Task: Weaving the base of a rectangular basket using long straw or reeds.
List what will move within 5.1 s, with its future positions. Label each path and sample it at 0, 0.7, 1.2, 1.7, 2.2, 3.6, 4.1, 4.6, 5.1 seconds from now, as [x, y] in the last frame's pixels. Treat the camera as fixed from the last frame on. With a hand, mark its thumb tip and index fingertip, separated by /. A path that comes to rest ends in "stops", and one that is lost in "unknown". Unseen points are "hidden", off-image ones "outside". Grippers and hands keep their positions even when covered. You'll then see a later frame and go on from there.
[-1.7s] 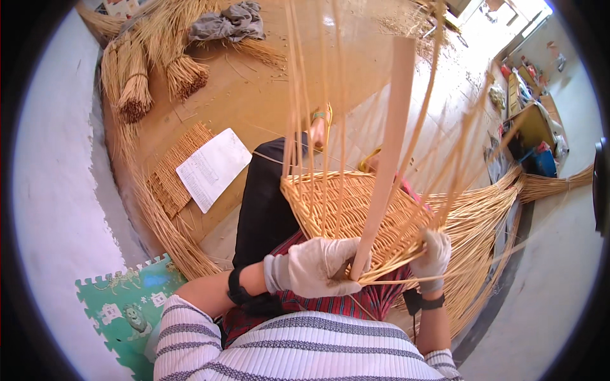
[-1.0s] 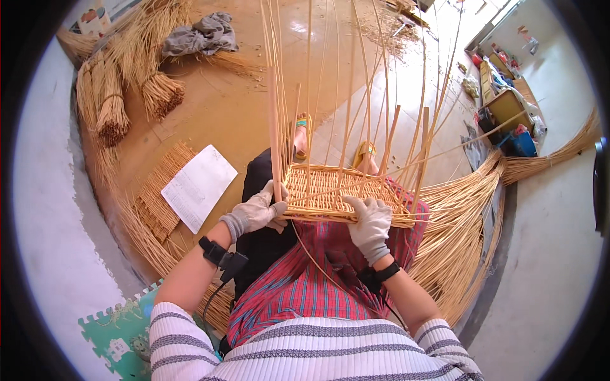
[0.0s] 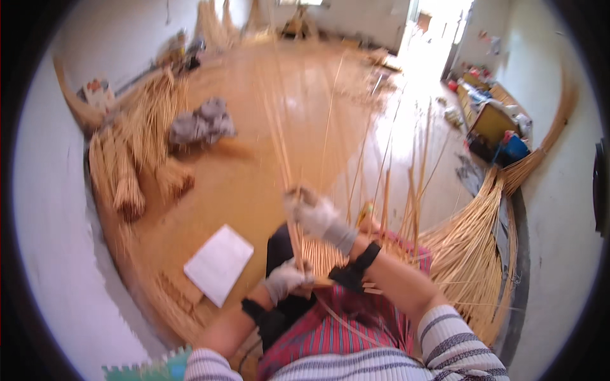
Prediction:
rectangular wicker basket with upright stakes: [338, 257] [356, 258] [355, 259] [364, 257] [354, 259] [344, 257] [353, 258] [356, 256] [344, 258]
left hand: [316, 275]/[310, 268] [319, 276]/[317, 273] [317, 278]/[316, 274] [317, 271]/[315, 273] [317, 270]/[314, 271] [335, 275]/[339, 262] [331, 281]/[334, 270] [346, 279]/[346, 262] [338, 263]/[335, 262]
right hand: [290, 210]/[288, 205] [356, 293]/[349, 299] [355, 291]/[356, 284] [319, 231]/[317, 203] [352, 308]/[353, 299] [334, 253]/[333, 251] [327, 243]/[323, 242] [378, 273]/[371, 277] [347, 230]/[359, 198]

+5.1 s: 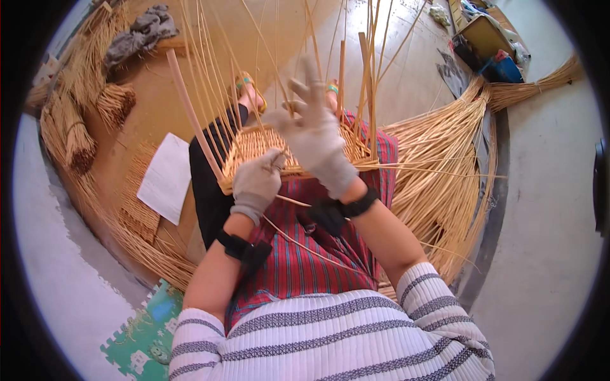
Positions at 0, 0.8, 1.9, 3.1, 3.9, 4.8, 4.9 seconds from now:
rectangular wicker basket with upright stakes: [291, 150] [306, 151] [306, 149] [287, 147] stops
left hand: [283, 158]/[281, 156] [305, 175]/[302, 152] [306, 176]/[310, 156] [304, 175]/[313, 156] [320, 175]/[324, 163] [347, 170]/[354, 158] [346, 173]/[351, 163]
right hand: [286, 112]/[300, 66] [493, 337]/[475, 346] [495, 346]/[486, 354] [357, 152]/[362, 131] [288, 117]/[304, 98] [352, 114]/[352, 108] [334, 100]/[332, 93]

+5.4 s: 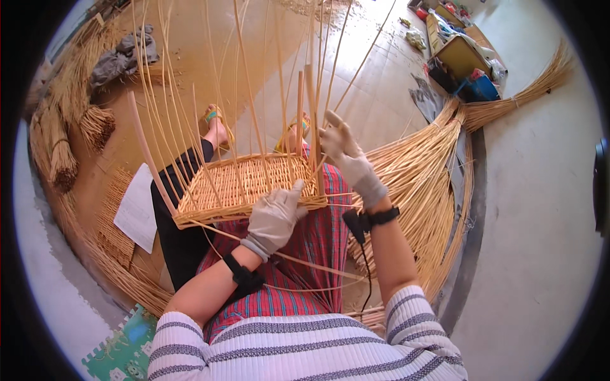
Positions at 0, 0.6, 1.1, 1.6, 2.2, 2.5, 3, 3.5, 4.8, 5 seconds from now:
rectangular wicker basket with upright stakes: [250, 187] [243, 186] [240, 187] [244, 189] [248, 180] [249, 180] [255, 213] [259, 188] [252, 196] [249, 196]
left hand: [301, 209]/[300, 183] [285, 208]/[296, 183] [292, 207]/[293, 199] [293, 185]/[303, 179] [306, 220]/[312, 201] [311, 216]/[312, 200] [303, 266]/[295, 245] [207, 207]/[206, 189] [208, 221]/[205, 210] [214, 224]/[210, 212]
right hand: [325, 143]/[333, 115] [307, 209]/[314, 163] [310, 213]/[319, 199] [309, 208]/[314, 198] [327, 214]/[320, 201] [313, 193]/[314, 146] [317, 200]/[331, 176] [283, 207]/[286, 199] [241, 237]/[249, 230] [236, 247]/[240, 236]

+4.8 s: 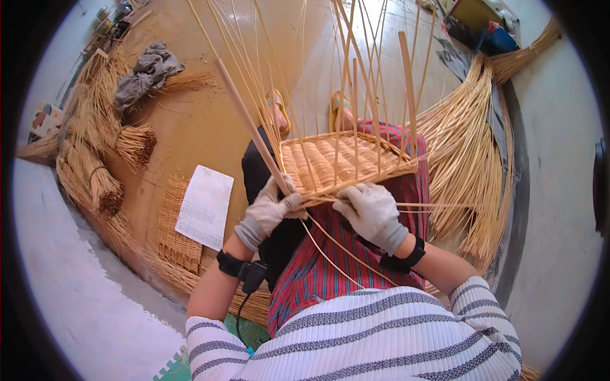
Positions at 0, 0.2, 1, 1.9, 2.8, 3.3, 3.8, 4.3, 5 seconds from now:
rectangular wicker basket with upright stakes: [343, 164] [342, 164] [315, 175] [341, 163] [336, 158] [336, 161] [332, 157] [328, 161] [334, 158]
left hand: [301, 196]/[294, 187] [308, 198]/[300, 188] [300, 198]/[297, 189] [306, 196]/[303, 190] [308, 196]/[303, 195] [307, 192]/[303, 193] [294, 188]/[287, 183] [317, 192]/[320, 174] [314, 190]/[317, 162]
right hand: [339, 205]/[344, 197] [339, 214]/[341, 202] [286, 92]/[271, 84] [321, 177]/[307, 154] [320, 189]/[307, 167] [320, 132]/[305, 94] [355, 168]/[344, 152] [285, 134]/[295, 137] [350, 210]/[343, 209]

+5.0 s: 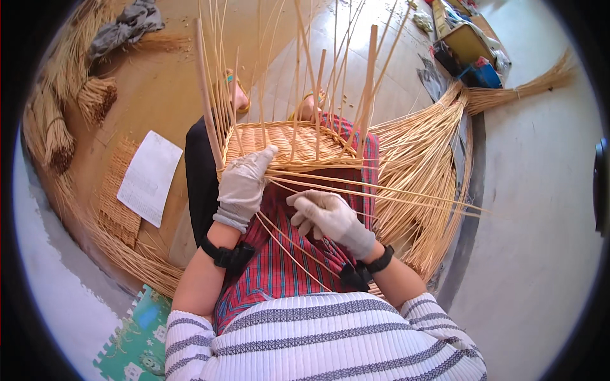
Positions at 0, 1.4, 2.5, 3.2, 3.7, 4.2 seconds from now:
left hand: [264, 176]/[274, 146] [269, 176]/[284, 153] [198, 138]/[226, 146] [199, 195]/[196, 178] unknown
right hand: [300, 202]/[292, 200] [324, 198]/[330, 168] [303, 214]/[302, 200] [340, 195]/[329, 189] [331, 229]/[332, 216] [370, 217]/[363, 217]

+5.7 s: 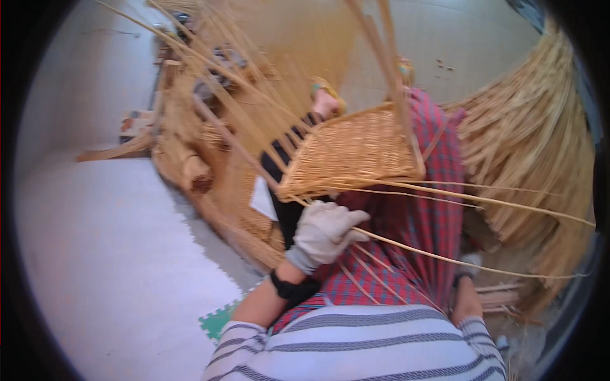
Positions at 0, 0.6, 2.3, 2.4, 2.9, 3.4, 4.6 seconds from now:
red-handled pruning shears: hidden [459, 238] [411, 294] [393, 287] [327, 210] [324, 210] [465, 201]
long reed strand: [419, 251] [452, 270] [406, 300] [405, 300] [398, 301] [396, 300] [420, 234]
left hand: [370, 234]/[368, 214] [359, 241]/[354, 220] [316, 286]/[318, 274] [315, 286]/[317, 274] [312, 288]/[317, 274] [307, 284]/[309, 269] [354, 242]/[371, 232]
right hand: [459, 259]/[464, 262] [454, 249]/[474, 235] [415, 308]/[401, 254] [404, 308]/[386, 253] [339, 229]/[335, 197] [332, 226]/[331, 196] [456, 238]/[454, 220]

